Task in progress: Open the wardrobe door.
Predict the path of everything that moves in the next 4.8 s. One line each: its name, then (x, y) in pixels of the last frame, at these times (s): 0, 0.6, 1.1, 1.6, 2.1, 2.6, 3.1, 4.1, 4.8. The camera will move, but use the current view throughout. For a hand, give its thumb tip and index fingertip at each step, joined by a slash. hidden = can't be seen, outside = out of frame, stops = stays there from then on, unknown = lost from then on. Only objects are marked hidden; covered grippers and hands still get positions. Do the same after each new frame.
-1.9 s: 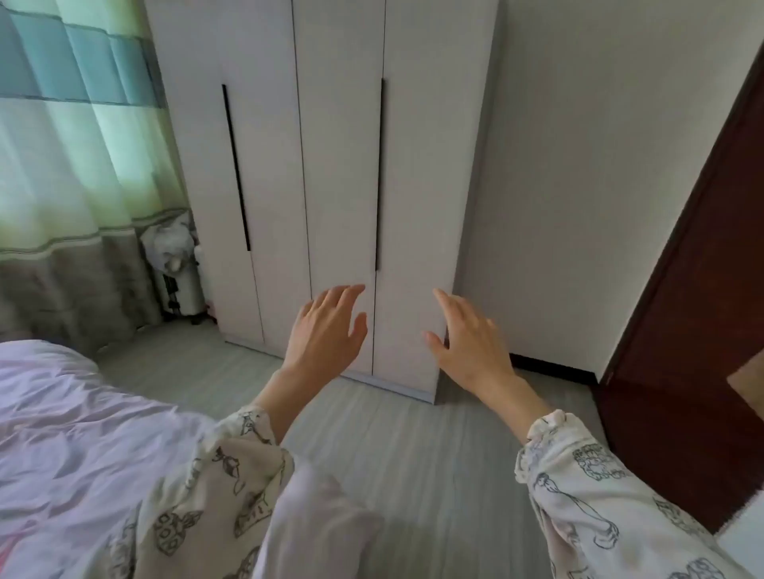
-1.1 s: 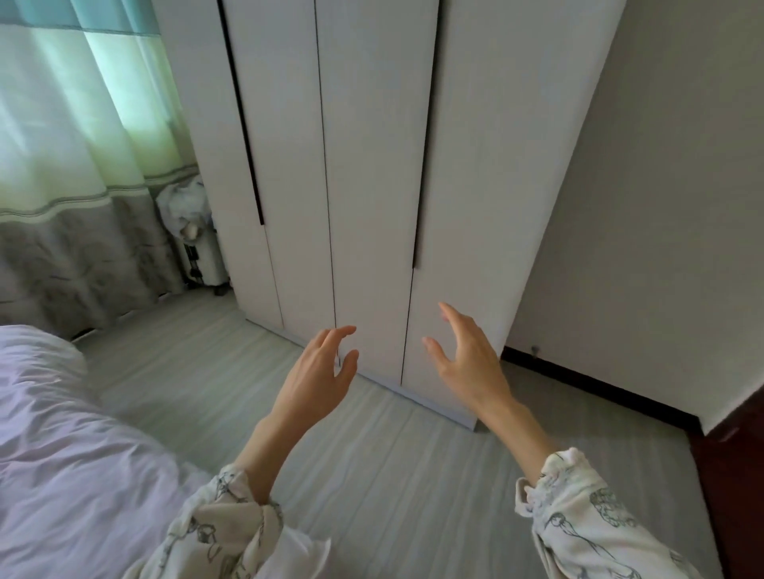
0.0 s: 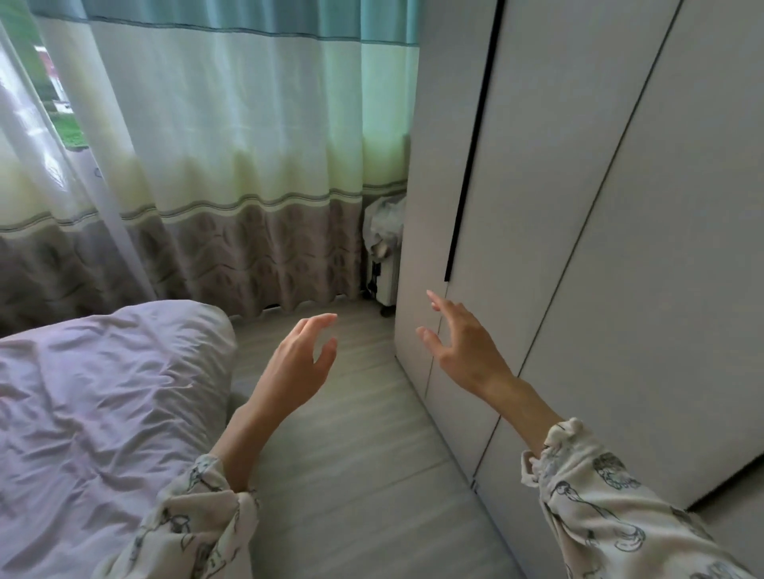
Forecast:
wardrobe door with long black handle: (439, 155) (439, 155) (439, 155) (439, 155) (451, 104) (428, 111) (394, 106) (358, 98) (420, 137)
left hand: (333, 340)/(335, 315) (346, 226)/(348, 216) (395, 143)/(399, 133) (457, 121)/(468, 109) (465, 116)/(480, 104) (432, 110)/(440, 106) (372, 107)/(385, 101) (300, 99)/(309, 94) (379, 120)/(389, 115)
right hand: (419, 324)/(428, 285) (398, 215)/(406, 197) (436, 149)/(444, 133) (481, 130)/(488, 100) (486, 129)/(492, 97) (461, 104)/(475, 94) (392, 92)/(389, 96) (318, 88)/(321, 94) (409, 108)/(424, 102)

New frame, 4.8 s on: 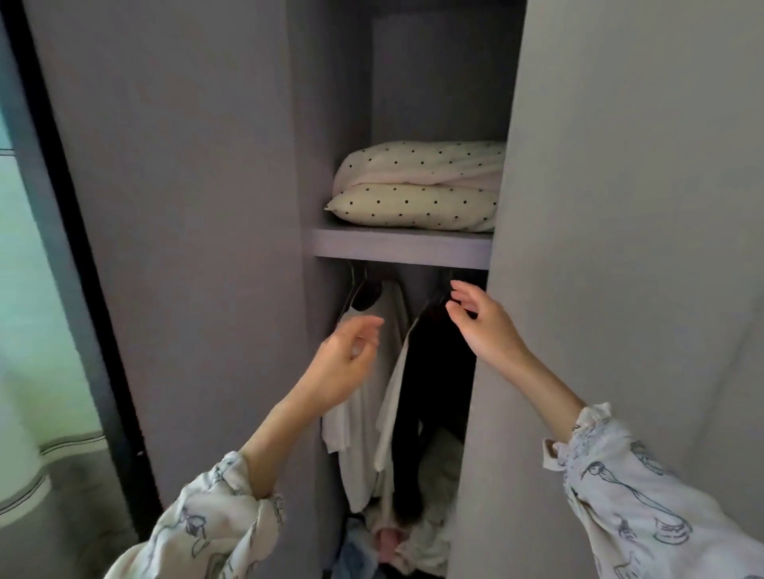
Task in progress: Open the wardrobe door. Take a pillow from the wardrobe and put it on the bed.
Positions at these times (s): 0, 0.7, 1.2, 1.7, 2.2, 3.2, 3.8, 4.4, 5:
plain wardrobe door without handle: (615, 286) (640, 246) (632, 280) (692, 317) outside (725, 206) stops
cream polka-dot pillow with pink underside: (436, 164) (436, 164) (436, 164) (436, 164) (436, 164) (436, 164) (436, 164) (436, 164) (507, 160)
left hand: (373, 338)/(385, 320) (508, 277)/(515, 248) (500, 317)/(521, 269) (573, 373)/(610, 312) outside outside (493, 227)/(505, 222) (510, 174)/(508, 132) (499, 176)/(511, 129)
right hand: (447, 302)/(450, 281) (534, 309)/(536, 264) (536, 342)/(555, 287) (608, 429)/(611, 363) outside outside (571, 230)/(563, 218) (539, 159)/(549, 128) (536, 163)/(542, 128)

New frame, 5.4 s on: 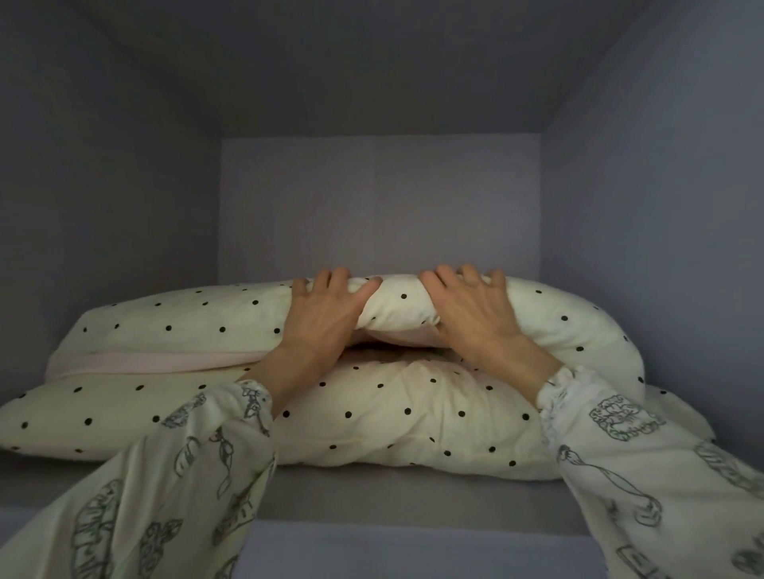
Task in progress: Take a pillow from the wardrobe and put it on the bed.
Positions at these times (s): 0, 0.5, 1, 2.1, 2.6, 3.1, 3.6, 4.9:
cream polka-dot pillow with pink underside: (382, 313) (309, 246) hidden outside outside outside outside hidden
left hand: (358, 316)/(374, 268) (310, 285)/(340, 217) outside/(227, 406) outside/(334, 488) (375, 340)/(360, 248) (258, 464)/(224, 370) outside/(145, 543) (295, 568)/(219, 416)
right hand: (441, 314)/(427, 282) (468, 272)/(443, 213) outside/(554, 413) (417, 564)/(435, 455) (423, 569)/(439, 469) outside/(391, 501) (439, 503)/(470, 401) outside/(710, 566)

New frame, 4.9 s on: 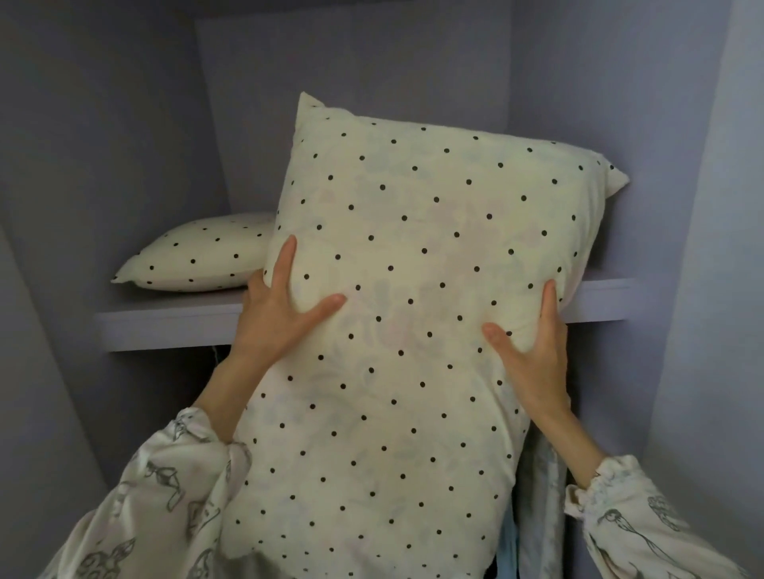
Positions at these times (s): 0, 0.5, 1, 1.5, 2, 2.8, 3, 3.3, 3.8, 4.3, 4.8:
cream polka-dot pillow with pink underside: (412, 346) (411, 503) outside hidden hidden hidden hidden hidden hidden hidden hidden
left hand: (345, 294)/(287, 233) (321, 419)/(247, 345) outside unknown
right hand: (482, 323)/(549, 276) (505, 429)/(592, 343) unknown

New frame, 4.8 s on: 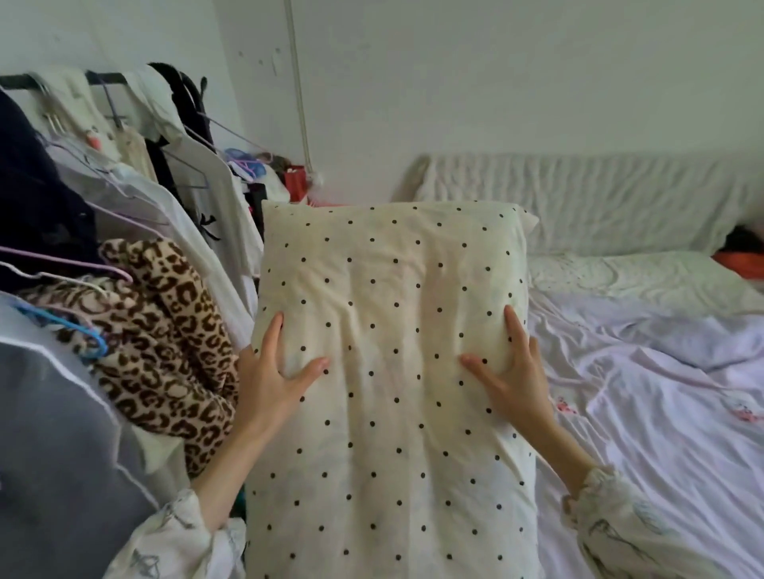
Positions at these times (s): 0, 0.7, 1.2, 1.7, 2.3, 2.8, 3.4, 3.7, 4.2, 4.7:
cream polka-dot pillow with pink underside: (392, 400) (391, 258) (412, 218) (445, 192) (479, 199) (493, 233) (493, 263) stops
left hand: (327, 355)/(277, 307) (358, 215)/(336, 194) (391, 181)/(374, 166) (432, 158)/(420, 145) (482, 168)/(481, 161) (507, 206)/(510, 201) (503, 239)/(507, 237) (507, 235)/(511, 230) (487, 234)/(489, 232) (474, 234)/(473, 231)
right hand: (461, 356)/(509, 303) (424, 219)/(459, 201) (441, 188)/(469, 175) (476, 169)/(500, 160) (506, 185)/(531, 185) (520, 226)/(541, 233) (511, 264)/(528, 271) (514, 254)/(530, 266) (506, 257)/(521, 270) (484, 250)/(499, 269)

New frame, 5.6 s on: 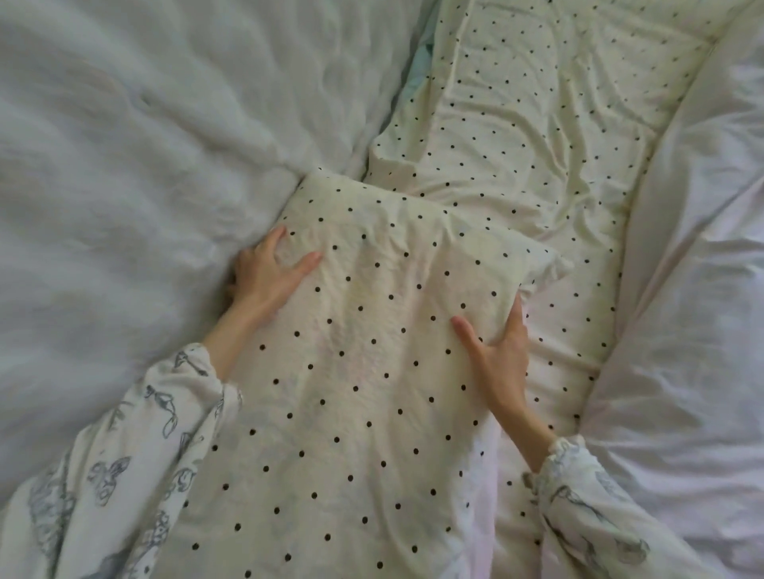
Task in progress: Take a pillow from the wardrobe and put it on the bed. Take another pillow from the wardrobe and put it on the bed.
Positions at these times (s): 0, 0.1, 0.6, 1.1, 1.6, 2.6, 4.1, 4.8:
cream polka-dot pillow with pink underside: (364, 382) (364, 384) (337, 423) (339, 427) (339, 427) hidden hidden hidden
left hand: (319, 253)/(282, 225) (320, 263)/(289, 233) (356, 467)/(345, 409) outside outside unknown
right hand: (454, 315)/(511, 286) (453, 315)/(513, 288) (409, 488)/(424, 427) outside outside unknown

